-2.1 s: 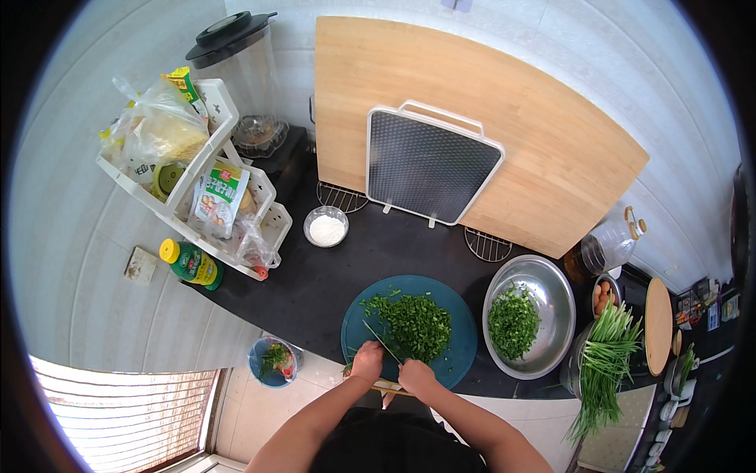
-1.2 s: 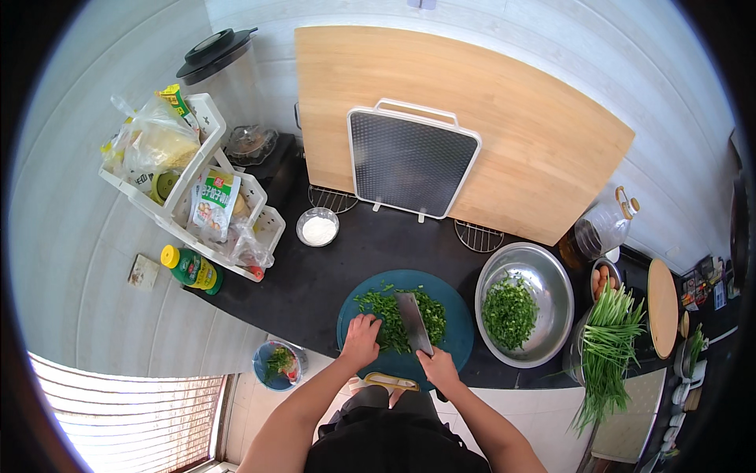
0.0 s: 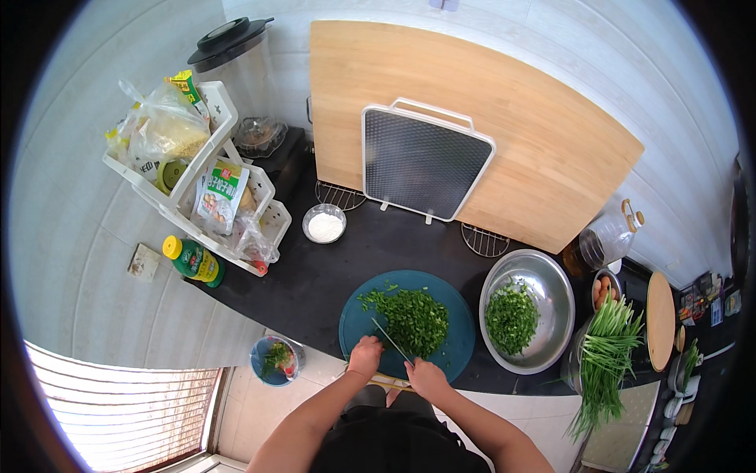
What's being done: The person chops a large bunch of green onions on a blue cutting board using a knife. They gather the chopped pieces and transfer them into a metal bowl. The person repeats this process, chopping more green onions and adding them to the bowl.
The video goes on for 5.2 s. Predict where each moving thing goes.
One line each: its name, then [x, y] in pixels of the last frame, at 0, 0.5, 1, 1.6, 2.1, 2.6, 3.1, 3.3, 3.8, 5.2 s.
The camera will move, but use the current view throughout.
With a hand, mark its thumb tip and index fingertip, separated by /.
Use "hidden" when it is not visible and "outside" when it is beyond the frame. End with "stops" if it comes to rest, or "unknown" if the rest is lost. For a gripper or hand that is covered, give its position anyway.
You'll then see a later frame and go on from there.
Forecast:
steel cleaver: [391, 341] [389, 318] [379, 343] [390, 336] [363, 326] [399, 327] [377, 348] [360, 334] [394, 334] [397, 336]
left hand: [381, 351]/[379, 351] [379, 354]/[382, 346] [377, 356]/[382, 351] [380, 349]/[379, 348] [379, 352]/[381, 351] [376, 360]/[375, 347] [372, 357]/[377, 354] [372, 359]/[377, 355] [379, 348]/[381, 349] [375, 352]/[374, 337]
right hand: [406, 364]/[416, 370] [400, 345]/[407, 352] [399, 364]/[407, 368] [403, 361]/[413, 367] [384, 348]/[391, 352] [410, 354]/[417, 360] [398, 368]/[405, 371] [386, 357]/[392, 359] [407, 359]/[415, 364] [408, 362]/[418, 368]

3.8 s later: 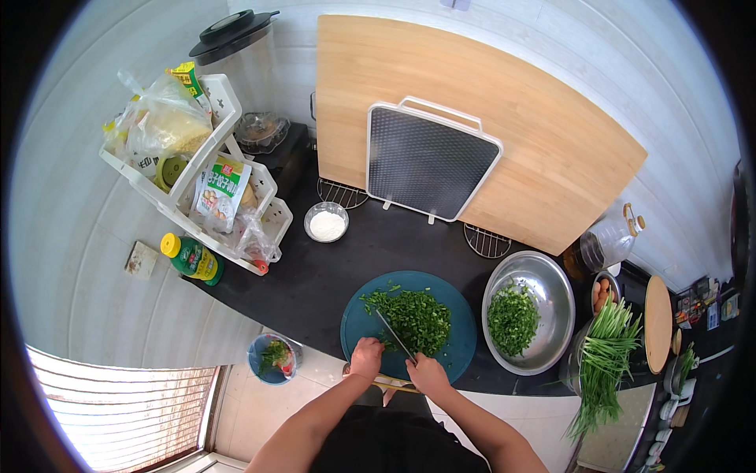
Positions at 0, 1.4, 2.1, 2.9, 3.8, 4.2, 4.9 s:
steel cleaver: [396, 335] [399, 337] [372, 345] [385, 341] [389, 340] [369, 345] [387, 343]
right hand: [409, 360]/[416, 365] [409, 363]/[420, 369] [390, 367]/[402, 371] [402, 366]/[413, 371] [404, 364]/[414, 370] [389, 365]/[398, 368] [402, 367]/[412, 373]

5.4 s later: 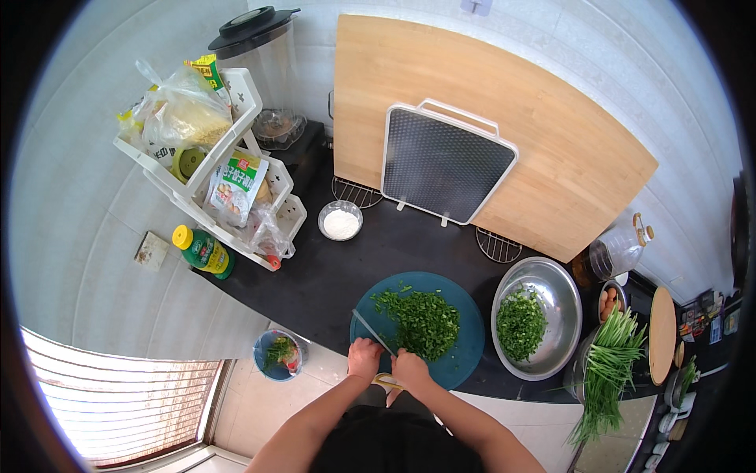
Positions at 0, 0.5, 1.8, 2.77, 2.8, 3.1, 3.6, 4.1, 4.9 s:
steel cleaver: [373, 332] [402, 336] [383, 350] [392, 349] [390, 350] [379, 352] [425, 334] [441, 346] [399, 349]
left hand: [379, 349]/[379, 349] [383, 348]/[384, 343] [374, 351]/[374, 349] [375, 355]/[373, 351] [375, 356]/[373, 352] [376, 352]/[376, 351] [390, 329]/[392, 326] [399, 293]/[399, 288] [378, 347]/[376, 346]
right hand: [393, 357]/[401, 359] [415, 363]/[424, 368] [403, 370]/[410, 371] [411, 373]/[419, 375] [410, 373]/[419, 375] [401, 373]/[408, 373] [432, 364]/[440, 371] [447, 374]/[453, 383] [414, 375]/[423, 378]

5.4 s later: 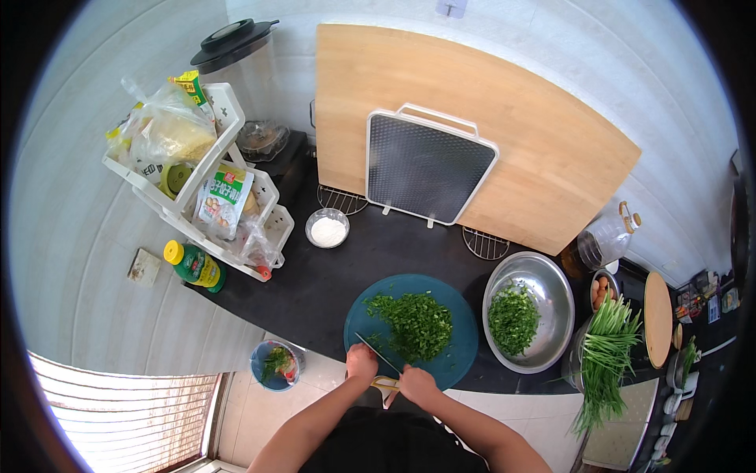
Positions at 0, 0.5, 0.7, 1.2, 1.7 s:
steel cleaver: [378, 354] [438, 337] [462, 336] [446, 336] [440, 340]
left hand: [373, 350]/[373, 351] [382, 346]/[379, 340] [389, 325]/[374, 297] [401, 334]/[381, 303] [430, 336]/[413, 305]
right hand: [399, 376]/[406, 376] [441, 365]/[446, 371] [458, 366]/[463, 370] [446, 367]/[452, 376] [438, 360]/[438, 372]

